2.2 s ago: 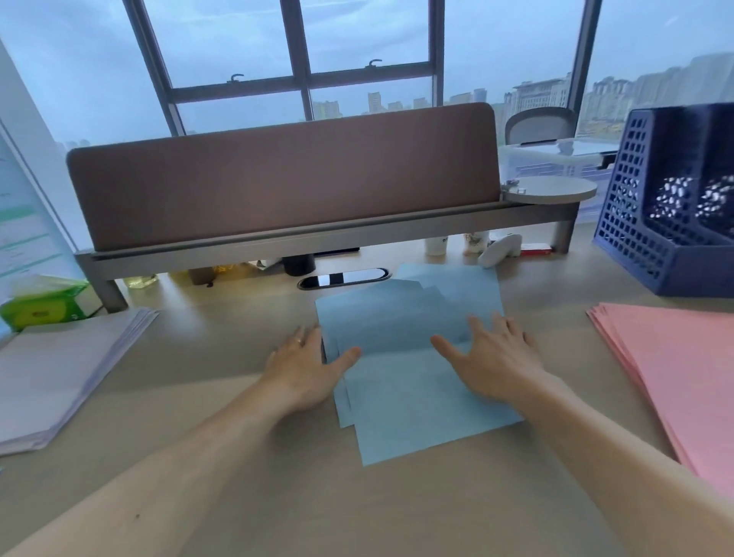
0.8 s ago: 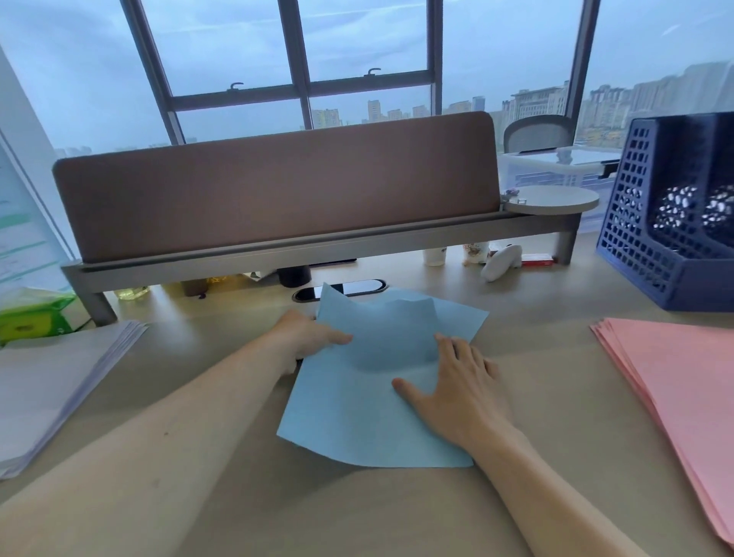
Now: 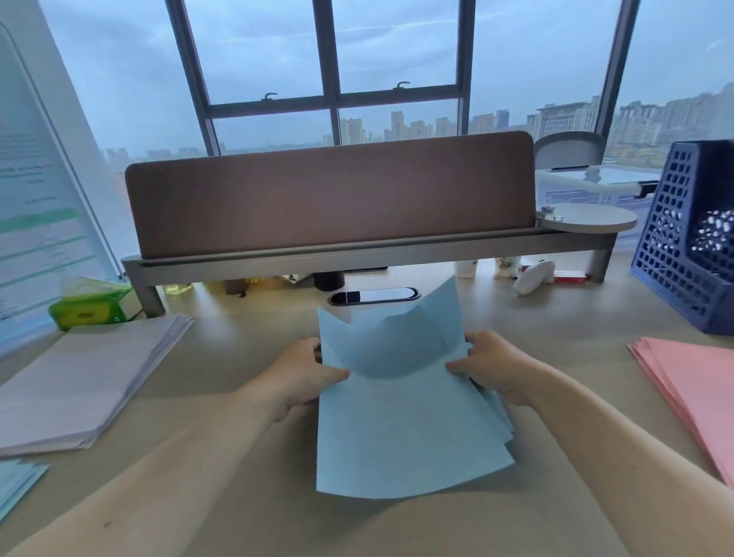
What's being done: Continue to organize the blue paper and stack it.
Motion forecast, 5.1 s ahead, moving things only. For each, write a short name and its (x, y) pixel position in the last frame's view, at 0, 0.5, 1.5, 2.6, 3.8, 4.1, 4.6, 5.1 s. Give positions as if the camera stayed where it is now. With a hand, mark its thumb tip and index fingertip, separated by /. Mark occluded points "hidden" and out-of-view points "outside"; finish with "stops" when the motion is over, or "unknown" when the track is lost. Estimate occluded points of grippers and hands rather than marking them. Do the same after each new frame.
thin bunch of blue paper sheets: (401, 396) (410, 373) (419, 375) (421, 385) (59, 315) outside outside outside
left hand: (348, 373)/(347, 356) (353, 327)/(369, 318) (370, 335)/(354, 340) (391, 357)/(362, 352) outside outside outside outside
right hand: (451, 370)/(443, 358) (460, 330)/(450, 350) (458, 346)/(485, 350) (444, 363)/(456, 336) (157, 306)/(162, 297) outside outside outside

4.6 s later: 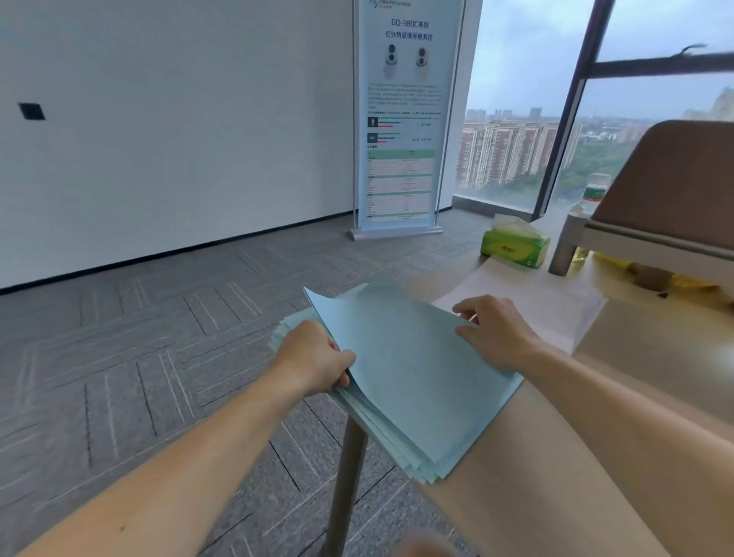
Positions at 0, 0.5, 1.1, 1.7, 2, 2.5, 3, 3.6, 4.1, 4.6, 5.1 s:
thin bunch of blue paper sheets: (413, 368) (397, 363) hidden hidden hidden hidden hidden hidden hidden hidden hidden
thick stack of blue paper: (384, 427) (384, 427) (380, 393) (587, 290) outside outside hidden hidden outside hidden outside
left hand: (345, 358)/(342, 382) (335, 356)/(308, 392) (318, 368)/(316, 366) (460, 266)/(464, 217) outside outside outside outside outside outside outside
right hand: (462, 328)/(463, 319) (452, 335)/(473, 344) (424, 345)/(457, 358) (568, 279)/(558, 286) outside outside unknown

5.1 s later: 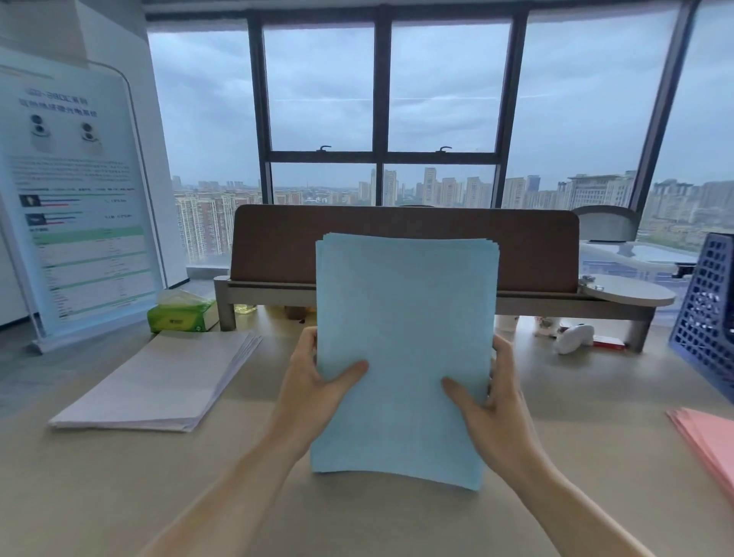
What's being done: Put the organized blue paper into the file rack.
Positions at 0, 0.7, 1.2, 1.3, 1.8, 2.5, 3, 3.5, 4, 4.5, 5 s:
thick stack of blue paper: (404, 358) (408, 357) (411, 344) (412, 348) (469, 374) outside outside outside outside outside outside
left hand: (368, 362)/(345, 336) (367, 335)/(351, 317) (374, 345)/(362, 322) (368, 342)/(358, 328) (424, 377)/(419, 351) (707, 267)/(703, 256) outside outside outside stops
right hand: (445, 382)/(468, 341) (463, 340)/(462, 324) (453, 362)/(458, 346) (464, 362)/(463, 347) (535, 395)/(549, 371) outside outside outside outside outside outside

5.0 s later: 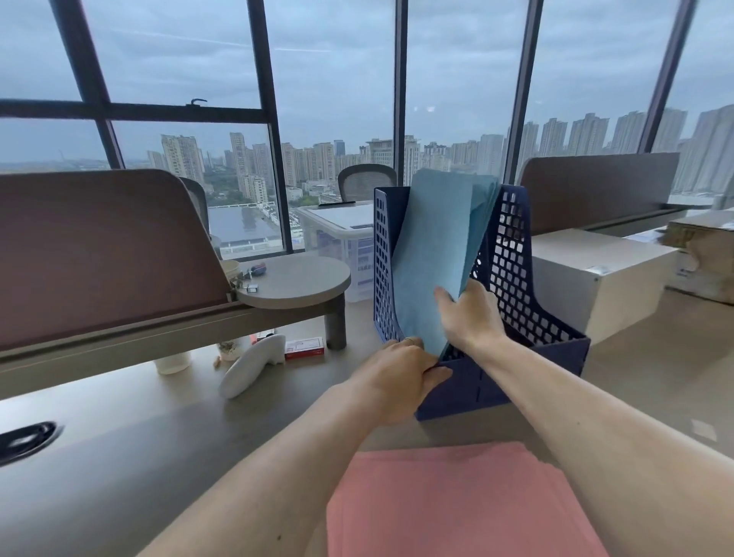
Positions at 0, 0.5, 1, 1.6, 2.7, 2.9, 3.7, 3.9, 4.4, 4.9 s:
thick stack of blue paper: (436, 255) (441, 256) (443, 279) stops
stack of pink paper: (456, 508) (456, 508) (456, 508) outside outside (364, 452) (310, 394) (314, 387) (329, 432) (324, 429)
left hand: (444, 367)/(424, 387) (448, 374)/(423, 386) (453, 433)/(408, 355) outside outside/(252, 537) outside/(78, 412) outside/(11, 453) outside/(150, 547) unknown
right hand: (440, 286)/(438, 295) (435, 300)/(438, 301) (466, 350)/(498, 311) outside outside (476, 553)/(455, 523) (383, 530)/(432, 450) (383, 554)/(412, 486) outside/(432, 489) outside/(438, 523)

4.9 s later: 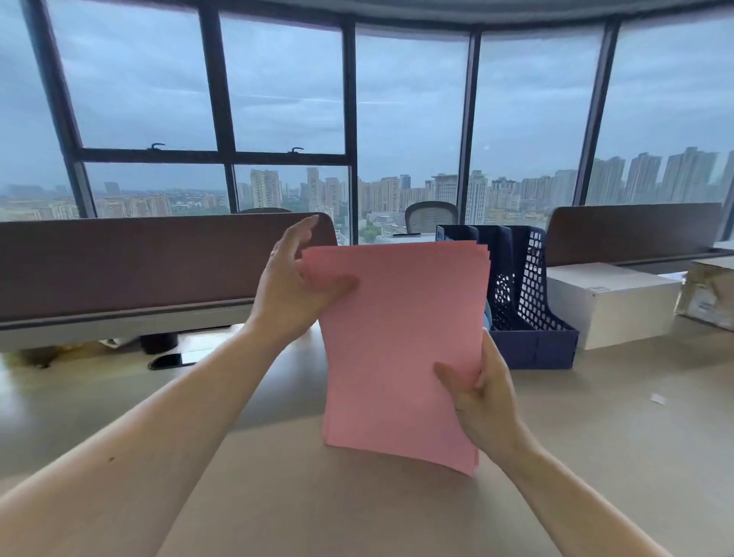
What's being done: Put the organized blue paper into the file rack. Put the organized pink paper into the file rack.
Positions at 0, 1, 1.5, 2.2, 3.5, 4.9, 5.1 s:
stack of pink paper: (401, 347) (389, 341) (390, 346) (386, 322) (536, 247) (502, 267) (502, 275)
left hand: (356, 283)/(324, 225) (352, 339)/(340, 320) (342, 339)/(346, 318) (345, 310)/(330, 271) (476, 250)/(468, 242) (479, 331)/(472, 339) (485, 333)/(472, 338)
right hand: (440, 369)/(448, 334) (423, 323)/(439, 309) (427, 329)/(430, 308) (421, 309)/(431, 285) (559, 243)/(554, 251) (524, 273)/(516, 278) (520, 287)/(515, 294)

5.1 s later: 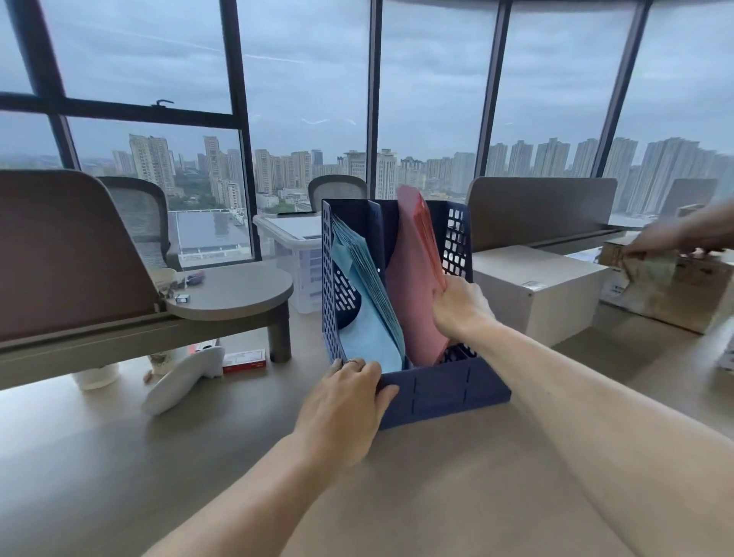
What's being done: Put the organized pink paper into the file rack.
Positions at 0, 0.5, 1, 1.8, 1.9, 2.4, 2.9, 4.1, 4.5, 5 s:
stack of pink paper: (416, 276) (415, 271) (433, 279) (415, 313) (415, 313) hidden hidden hidden hidden hidden
left hand: (395, 379)/(375, 387) (406, 395)/(380, 382) (407, 402)/(378, 386) (299, 459)/(266, 362) (185, 537)/(161, 407) unknown
right hand: (442, 292)/(435, 302) (428, 287)/(421, 298) (436, 308)/(444, 299) (381, 466)/(414, 381) (307, 550)/(362, 419) unknown

